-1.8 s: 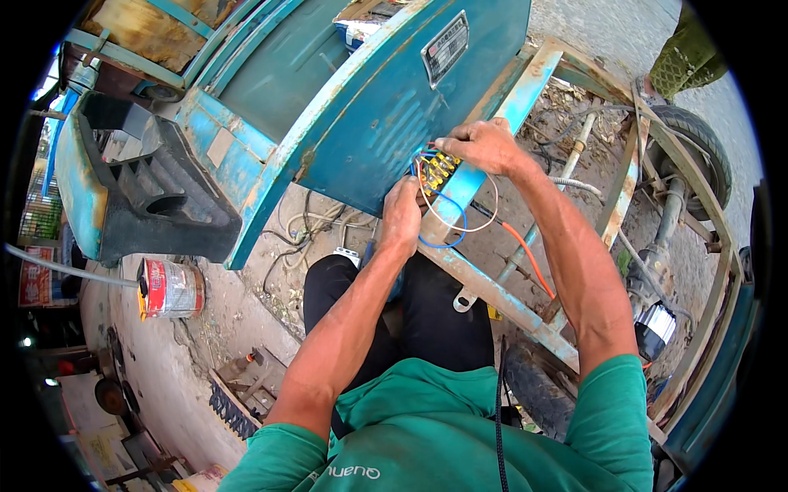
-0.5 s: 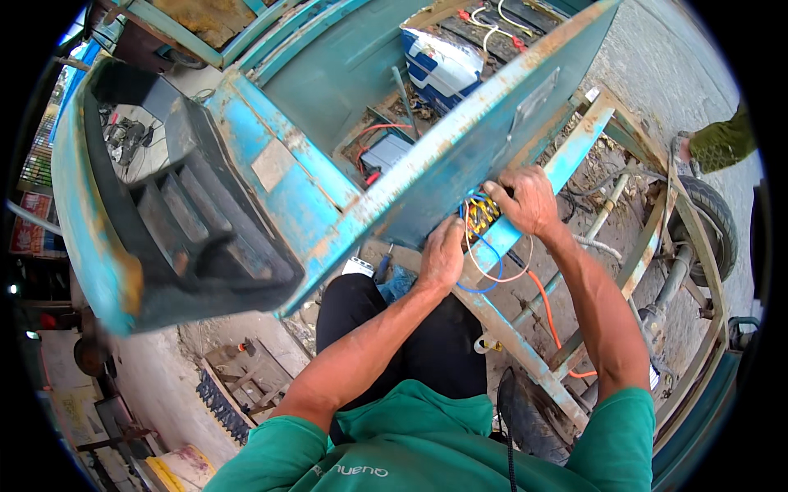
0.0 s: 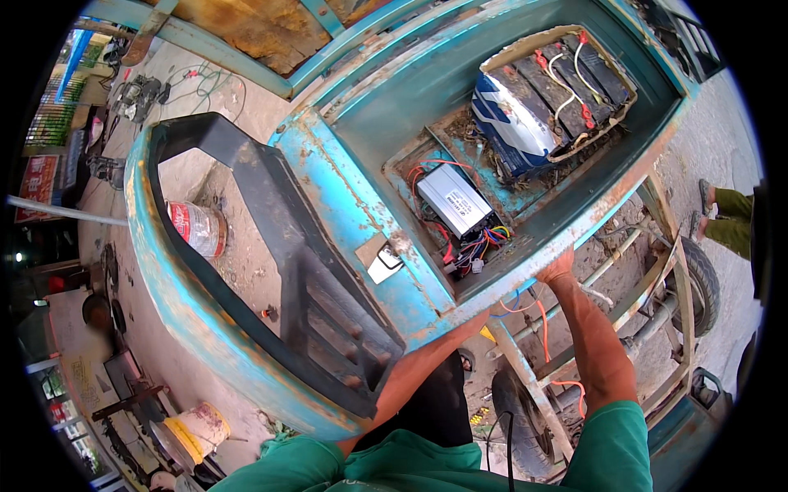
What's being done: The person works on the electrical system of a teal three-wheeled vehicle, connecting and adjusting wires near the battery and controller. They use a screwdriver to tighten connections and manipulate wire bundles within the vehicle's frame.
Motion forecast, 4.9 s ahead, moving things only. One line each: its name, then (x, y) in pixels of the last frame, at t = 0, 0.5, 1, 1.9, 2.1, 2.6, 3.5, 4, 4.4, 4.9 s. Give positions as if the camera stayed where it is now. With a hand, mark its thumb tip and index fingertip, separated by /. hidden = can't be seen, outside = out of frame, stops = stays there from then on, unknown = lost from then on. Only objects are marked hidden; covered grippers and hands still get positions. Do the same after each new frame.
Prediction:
left hand: (483, 297)/(483, 281) (391, 378)/(397, 371) (247, 339)/(258, 330) (154, 186)/(174, 195) (149, 189)/(176, 193) (175, 176)/(194, 178) (237, 194)/(241, 178) (454, 219)/(439, 211) (460, 237)/(463, 234) (464, 242)/(467, 241)
right hand: (523, 244)/(529, 230) (534, 261)/(539, 248) (538, 265)/(542, 252) (525, 263)/(529, 249) (521, 260)/(524, 247) (524, 257)/(536, 250) (478, 281)/(483, 280) (491, 302)/(502, 293) (493, 311)/(500, 302) (489, 311)/(497, 306)

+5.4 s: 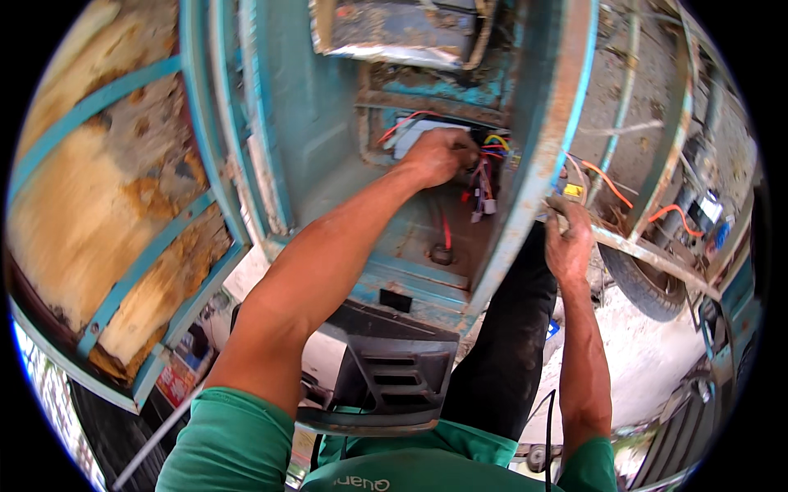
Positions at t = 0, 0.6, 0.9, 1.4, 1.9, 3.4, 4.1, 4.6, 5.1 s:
left hand: (473, 157)/(474, 155) (474, 165)/(476, 163) (477, 162)/(479, 159) (486, 176)/(491, 170) (476, 158)/(481, 158) (470, 165)/(472, 162) (467, 165)/(475, 165) (474, 167)/(479, 166) (474, 148)/(476, 147)
right hand: (554, 213)/(554, 202) (555, 211)/(562, 203) (556, 216)/(563, 204) (553, 221)/(560, 208) (550, 216)/(549, 206) (543, 203)/(544, 192) (581, 211)/(570, 204) (572, 204)/(564, 197) (585, 214)/(575, 203)

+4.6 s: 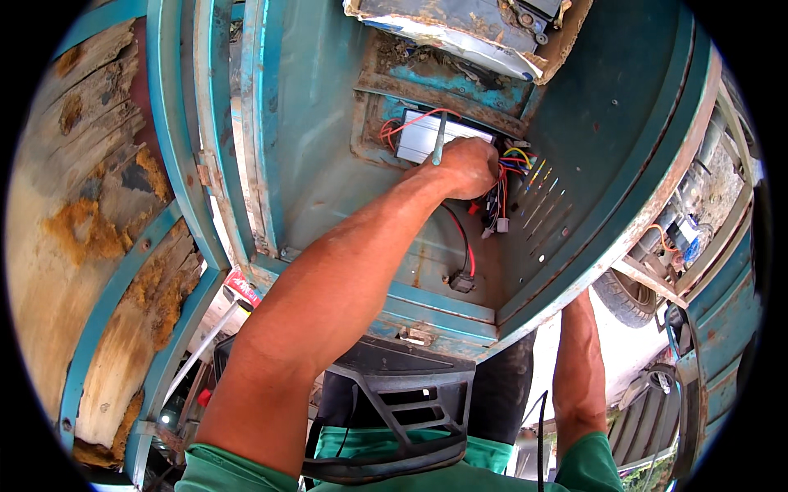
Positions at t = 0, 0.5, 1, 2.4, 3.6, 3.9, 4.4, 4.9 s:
white wire loop: hidden hidden (592, 206) (585, 204) (577, 207) (580, 206) (578, 193) (567, 187)
left hand: (485, 176)/(488, 175) (488, 156)/(488, 154) (487, 185)/(497, 179) unknown
right hand: (565, 216)/(555, 207) (584, 233)/(573, 220) (505, 235)/(502, 221) (521, 192)/(525, 183) (528, 225)/(529, 212) (580, 219)/(573, 208) (579, 183)/(576, 175) (576, 192)/(570, 187)

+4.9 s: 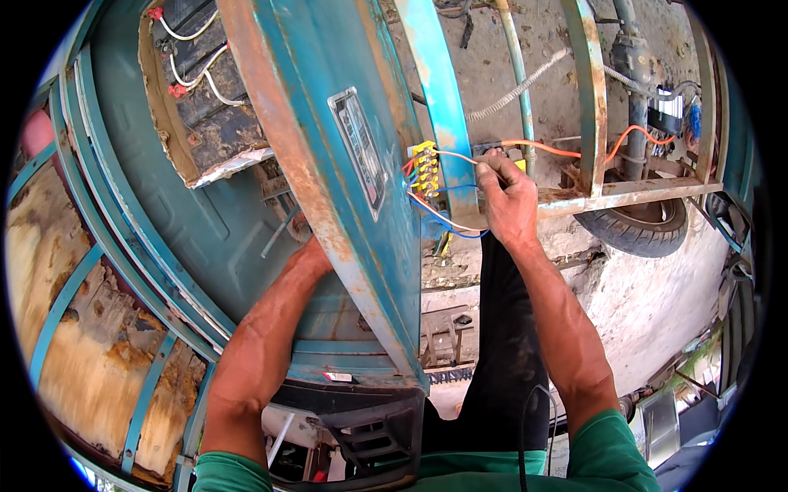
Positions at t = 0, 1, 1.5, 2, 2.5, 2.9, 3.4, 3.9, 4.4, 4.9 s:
white wire loop: (477, 166) (484, 164) (484, 165) (484, 165) (484, 165) (485, 166) (438, 226) (438, 226) (438, 226) hidden
right hand: (482, 167)/(479, 164) (486, 166)/(482, 164) (488, 166)/(483, 165) (486, 166)/(481, 167) (486, 166)/(481, 165) (482, 166)/(485, 154) (427, 170)/(418, 157) (434, 171)/(429, 161) (434, 167)/(430, 155) (452, 168)/(446, 148)

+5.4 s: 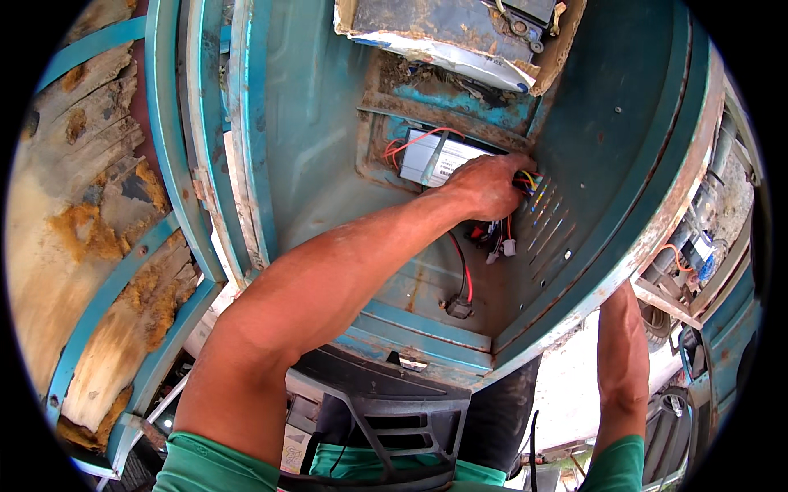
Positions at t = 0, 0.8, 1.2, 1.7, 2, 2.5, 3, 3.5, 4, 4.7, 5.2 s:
left hand: (513, 195)/(525, 170) (506, 189)/(511, 176) (514, 176)/(522, 158) (517, 177)/(509, 178) (509, 175)/(505, 190) (488, 169)/(482, 171) (490, 179)/(488, 180) (488, 169)/(497, 173) (508, 154)/(509, 162) (492, 176)/(495, 177) (492, 179)/(494, 176)
right hand: (561, 195)/(559, 177) (558, 195)/(558, 180) (558, 195)/(559, 179) (553, 190)/(554, 174) (553, 193)/(554, 177) (559, 185)/(556, 171) (671, 158)/(673, 132) (532, 179)/(520, 177) (524, 159)/(524, 153) (523, 170)/(531, 156) (520, 164)/(525, 158)

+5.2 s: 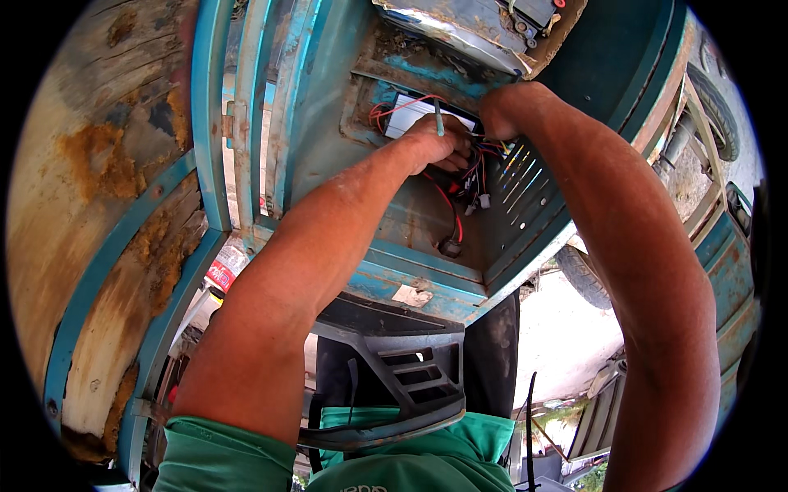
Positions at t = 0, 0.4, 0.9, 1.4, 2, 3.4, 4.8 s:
left hand: (467, 143)/(468, 141) (471, 145)/(472, 138) (471, 128)/(469, 145) (473, 134)/(473, 134) (475, 148)/(479, 148) (473, 145)/(482, 146) (464, 121)/(462, 127)

